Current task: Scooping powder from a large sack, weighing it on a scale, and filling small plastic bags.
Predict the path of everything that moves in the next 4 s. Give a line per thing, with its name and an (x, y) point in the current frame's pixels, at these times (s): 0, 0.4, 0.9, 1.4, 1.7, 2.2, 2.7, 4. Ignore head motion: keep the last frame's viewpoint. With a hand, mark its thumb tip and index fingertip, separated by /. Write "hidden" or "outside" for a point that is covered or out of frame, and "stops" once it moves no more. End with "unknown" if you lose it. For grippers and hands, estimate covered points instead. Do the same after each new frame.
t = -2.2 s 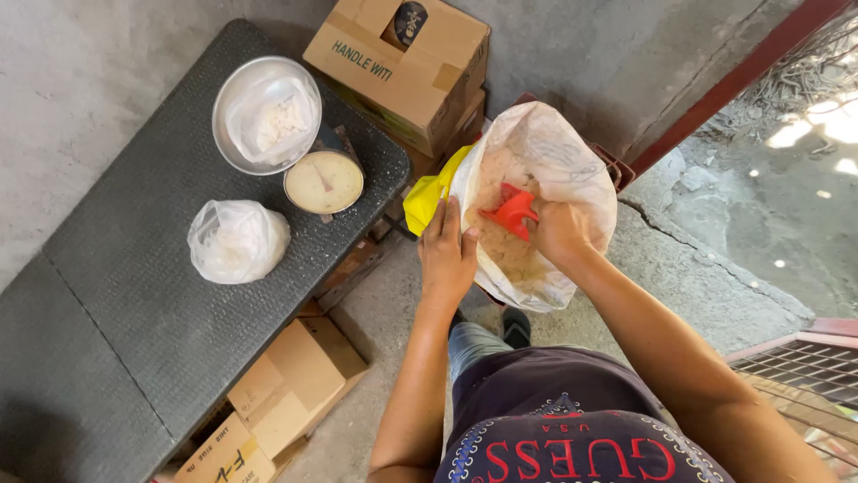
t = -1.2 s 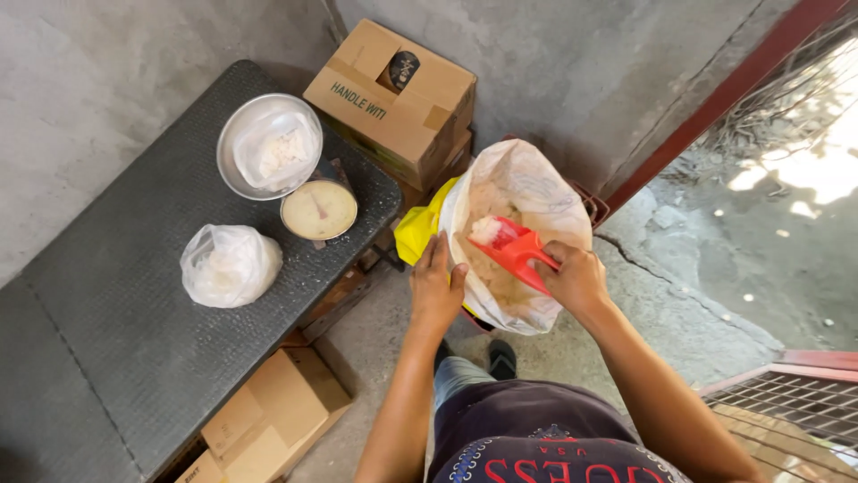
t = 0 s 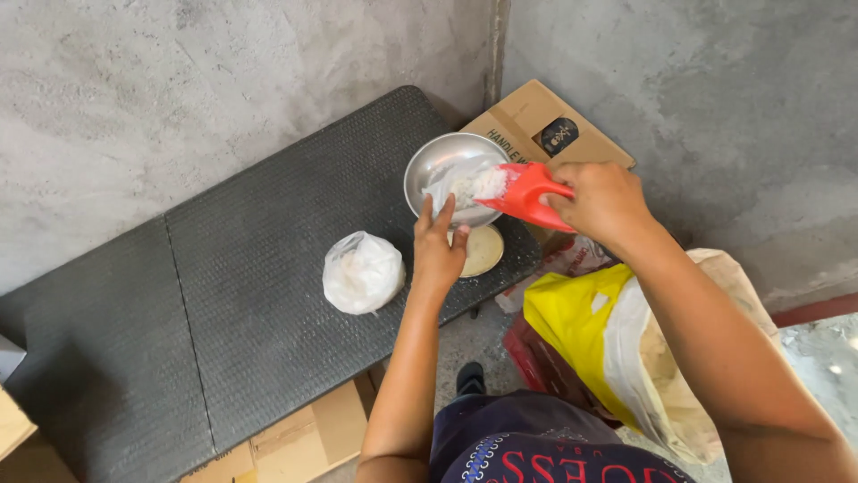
red plastic scoop: (523, 192) (495, 187) (546, 201) (717, 289) (788, 379) (723, 391) (672, 371) (648, 360)
large white and yellow sack: (641, 352) (641, 352) (641, 352) (641, 352) (649, 355) (661, 347) (664, 341) (676, 344)
left hand: (465, 228)/(452, 195) (457, 214)/(444, 184) (442, 214)/(426, 186) (602, 281)/(593, 244) (646, 352)/(633, 315) (647, 388)/(642, 342) (650, 385)/(641, 338) (653, 385)/(649, 341)
right hand: (548, 203)/(554, 180) (511, 190)/(508, 173) (574, 212)/(586, 204) (761, 313)/(774, 307) (834, 402)/(843, 397) (741, 407)/(753, 396) (686, 391)/(697, 385) (669, 358)/(662, 362)

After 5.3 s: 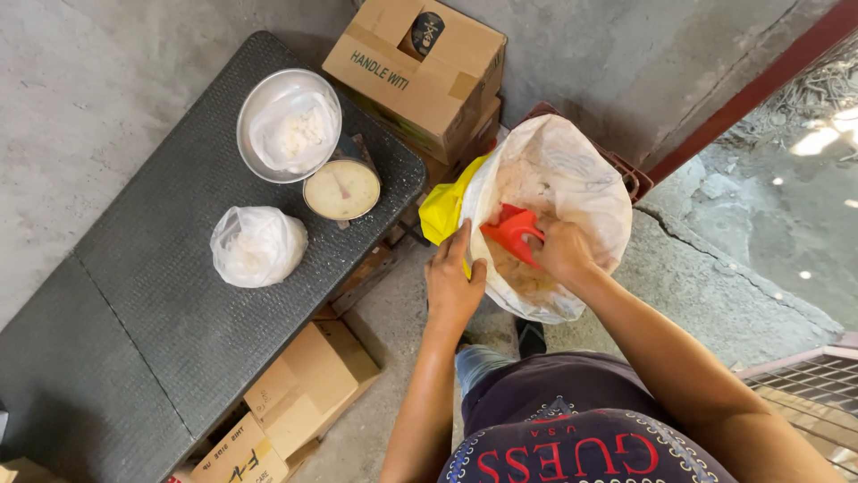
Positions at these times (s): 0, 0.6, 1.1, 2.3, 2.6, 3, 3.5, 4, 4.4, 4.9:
red plastic scoop: (512, 231) (541, 245) (546, 211) (258, 109) (288, 125) (418, 162) (574, 211) (549, 219) (530, 218) (518, 218)
small clear plastic bag of powder: (295, 131) (295, 131) (295, 131) (320, 119) (313, 123) (298, 128) stops
large white and yellow sack: (539, 219) (538, 221) (524, 229) (524, 228) (524, 228) (524, 228) (536, 218) stops
left hand: (481, 261)/(465, 221) (487, 261)/(467, 222) (419, 251)/(402, 224) (259, 150)/(242, 129) (239, 158)/(213, 133) (358, 214)/(330, 182) (486, 244)/(478, 212) (473, 247)/(477, 214) (464, 241)/(465, 212) (470, 241)/(471, 213)
right hand: (526, 239)/(537, 232) (563, 256)/(573, 247) (579, 220)/(591, 198) (278, 120)/(282, 106) (307, 127)/(324, 114) (443, 167)/(454, 159) (598, 229)/(616, 222) (561, 235)/(569, 233) (538, 232)/(554, 232) (525, 230)/(539, 232)

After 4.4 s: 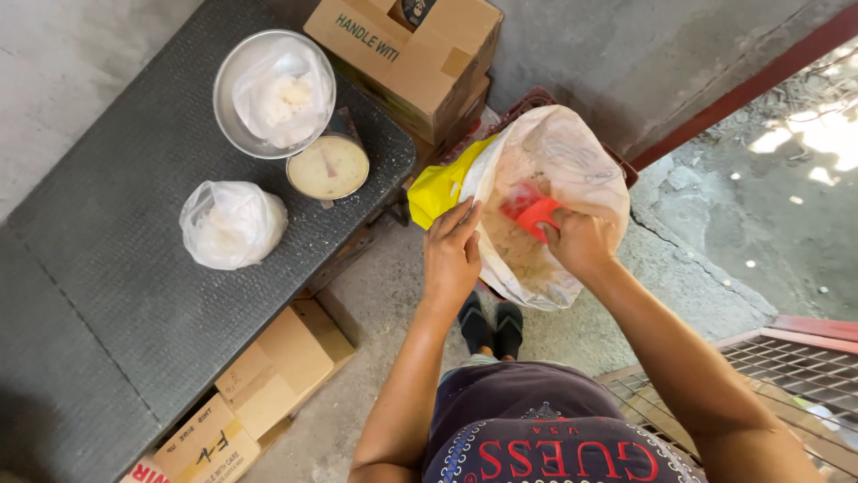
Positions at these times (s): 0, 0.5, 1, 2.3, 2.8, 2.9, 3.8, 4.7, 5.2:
red plastic scoop: (534, 212) (520, 210) (534, 228) (330, 129) (260, 98) (254, 95) (551, 164) (537, 240) (538, 239)
small clear plastic bag of powder: (282, 95) (282, 95) (282, 95) (287, 109) (303, 104) (299, 105) (283, 102) stops
left hand: (474, 234)/(478, 204) (482, 235)/(486, 206) (483, 238)/(487, 210) (273, 178)/(229, 146) (253, 135)/(229, 105) (251, 135)/(227, 107) (440, 184)/(426, 144) (476, 250)/(473, 200) (480, 250)/(476, 200)
right hand: (541, 226)/(557, 227) (527, 223)/(540, 226) (556, 242)/(568, 241) (354, 129)/(371, 100) (277, 107)/(279, 84) (269, 101)/(279, 81) (588, 179)/(605, 178) (547, 246)/(560, 239) (544, 250)/(562, 248)

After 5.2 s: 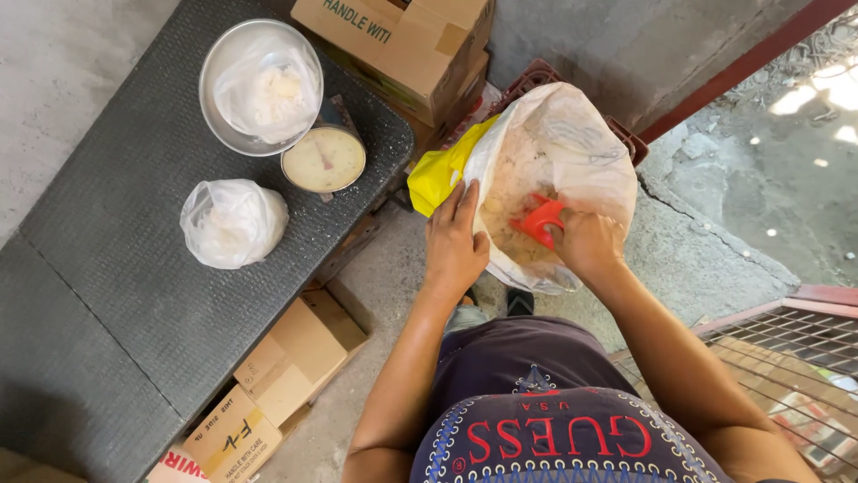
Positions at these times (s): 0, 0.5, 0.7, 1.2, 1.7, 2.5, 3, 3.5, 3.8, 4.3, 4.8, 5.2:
red plastic scoop: (540, 220) (536, 216) (535, 216) (554, 221) (479, 187) (223, 105) (215, 82) (258, 87) (363, 103) (610, 176) (550, 198) (528, 188)
large white and yellow sack: (539, 188) (540, 187) (539, 185) (533, 186) (516, 197) (516, 197) (516, 197) (516, 197) (516, 197) (535, 191) stops
left hand: (479, 234)/(472, 183) (482, 236)/(475, 184) (487, 237)/(475, 187) (484, 246)/(459, 207) (388, 216)/(350, 175) (241, 126)/(221, 99) (226, 134)/(208, 105) (215, 141)/(184, 108) (278, 141)/(253, 103) (470, 187)/(461, 152) (484, 228)/(486, 192) (492, 229)/(489, 190)
right hand: (547, 231)/(566, 228) (544, 227)/(560, 226) (546, 228)/(561, 227) (579, 240)/(591, 229) (516, 201)/(532, 179) (235, 110)/(232, 83) (230, 90)/(237, 66) (275, 87)/(287, 61) (387, 114)/(411, 101) (643, 186)/(661, 185) (562, 213)/(577, 207) (539, 206)/(553, 199)

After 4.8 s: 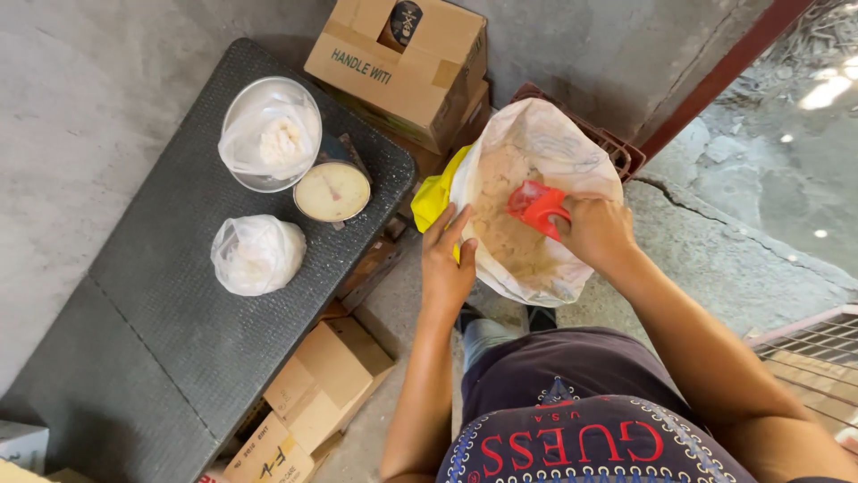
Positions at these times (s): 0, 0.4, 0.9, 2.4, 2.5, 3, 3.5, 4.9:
red plastic scoop: (539, 208) (520, 201) (513, 201) (484, 179) (450, 165) (270, 147) (248, 142) (533, 249)
small clear plastic bag of powder: (272, 138) (272, 138) (272, 138) (272, 138) (272, 138) (271, 150) (273, 147) (291, 138)
large white and yellow sack: (530, 204) (534, 201) (533, 200) (531, 215) (531, 215) (531, 215) (531, 215) (537, 183)
left hand: (472, 242)/(467, 208) (478, 241)/(469, 206) (479, 239)/(470, 204) (384, 228)/(356, 197) (350, 223)/(317, 197) (260, 183)/(220, 164) (240, 179)/(220, 157) (528, 272)/(507, 232)
right hand: (552, 221)/(567, 214) (532, 217)/(546, 209) (525, 212)/(540, 210) (516, 185)/(528, 166) (482, 171)/(498, 153) (286, 149)/(290, 127) (263, 144)/(275, 128) (547, 262)/(550, 224)

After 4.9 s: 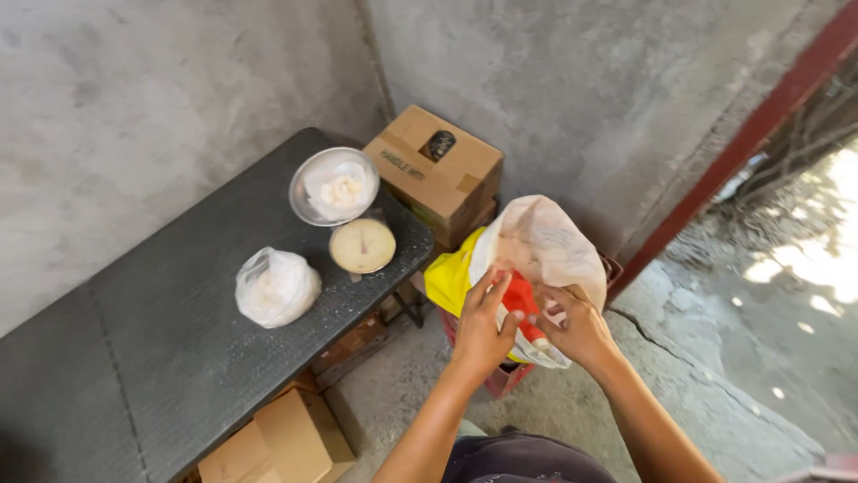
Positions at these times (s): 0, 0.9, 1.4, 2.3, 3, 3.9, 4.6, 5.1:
small clear plastic bag of powder: (339, 188) (339, 188) (326, 179) (337, 175) (323, 173) (325, 181) (325, 186) (356, 214)
large white and yellow sack: (530, 275) (496, 275) stops
left hand: (518, 315)/(506, 276) (310, 228)/(294, 194) (251, 170)/(249, 168) (317, 202)/(289, 171) (337, 188)/(326, 185) (330, 179)/(323, 178) (334, 193)/(342, 193) (333, 197)/(329, 196)
right hand: (533, 319)/(540, 288) (335, 201)/(336, 177) (337, 140)/(326, 135) (301, 154)/(308, 151) (283, 150)/(290, 155) (283, 153)/(287, 144) (293, 168)/(291, 167) (335, 189)/(351, 185)

